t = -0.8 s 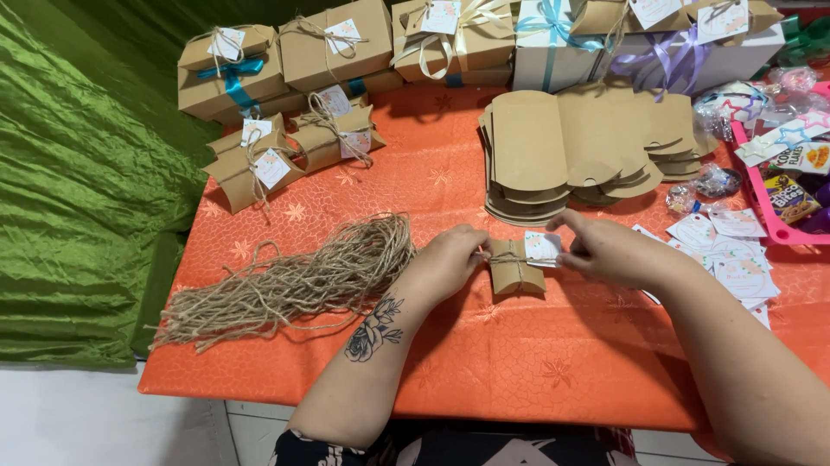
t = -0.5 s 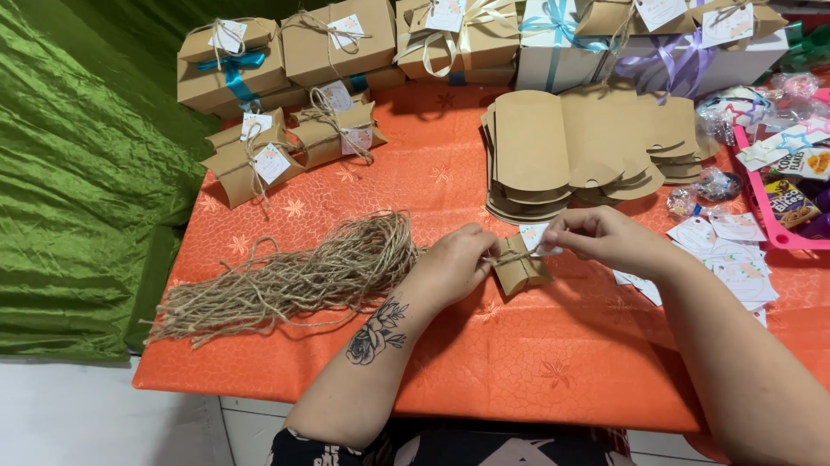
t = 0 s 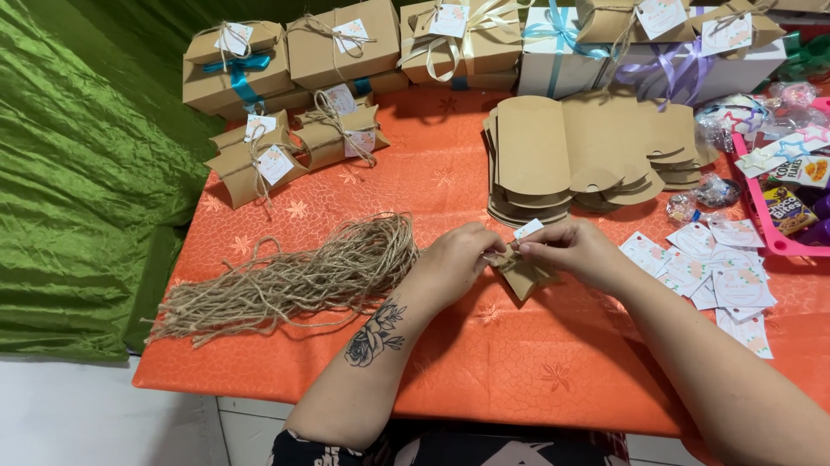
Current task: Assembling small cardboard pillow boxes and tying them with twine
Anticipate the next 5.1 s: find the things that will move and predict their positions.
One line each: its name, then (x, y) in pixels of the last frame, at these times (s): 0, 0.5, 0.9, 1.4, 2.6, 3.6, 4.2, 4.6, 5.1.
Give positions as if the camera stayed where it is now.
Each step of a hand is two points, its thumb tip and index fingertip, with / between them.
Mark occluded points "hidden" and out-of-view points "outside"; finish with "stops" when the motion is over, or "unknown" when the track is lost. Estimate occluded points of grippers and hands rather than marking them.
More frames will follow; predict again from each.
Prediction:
left hand: (489, 260)/(497, 253) (475, 209)/(464, 176) (514, 248)/(515, 244) (524, 262)/(518, 258) (516, 259)/(518, 251) (510, 264)/(511, 247) (494, 253)/(499, 240) (491, 247)/(496, 234) (489, 241)/(495, 228)
right hand: (521, 251)/(515, 249) (516, 246)/(523, 262) (527, 240)/(533, 264) (526, 243)/(523, 247) (525, 256)/(530, 254) (530, 267)/(542, 268) (539, 273)/(549, 272) (539, 279)/(550, 278) (528, 280)/(542, 279)

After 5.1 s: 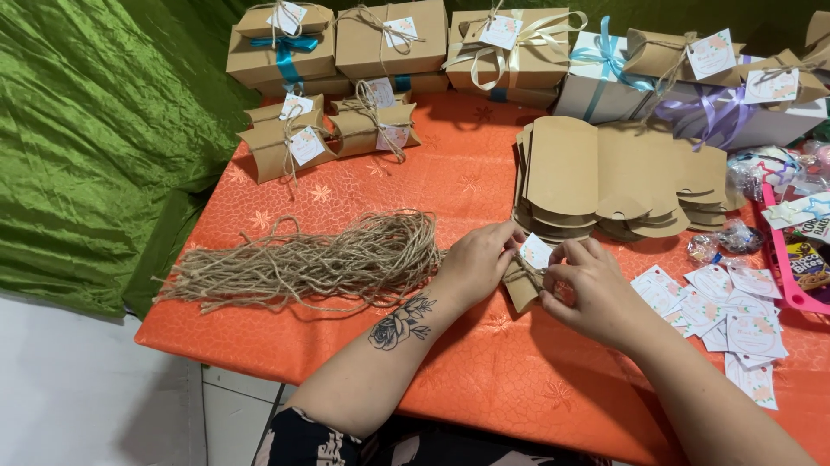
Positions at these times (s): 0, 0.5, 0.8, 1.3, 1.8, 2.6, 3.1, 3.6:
small kraft pillow box with twine and white tag: (525, 282) (521, 283) (529, 281) (532, 280) (452, 167) (442, 171) (442, 155) (440, 123)
left hand: (511, 253)/(520, 241) (514, 249)/(522, 238) (505, 255)/(488, 250) (528, 295)/(520, 256) (449, 169)/(448, 146) (453, 199)/(439, 165) (454, 172)/(454, 139) (451, 136)/(450, 112)
right hand: (545, 298)/(559, 298) (537, 311)/(547, 308) (563, 265)/(569, 260) (547, 292)/(551, 255) (525, 289)/(521, 276) (523, 287)/(522, 289) stops

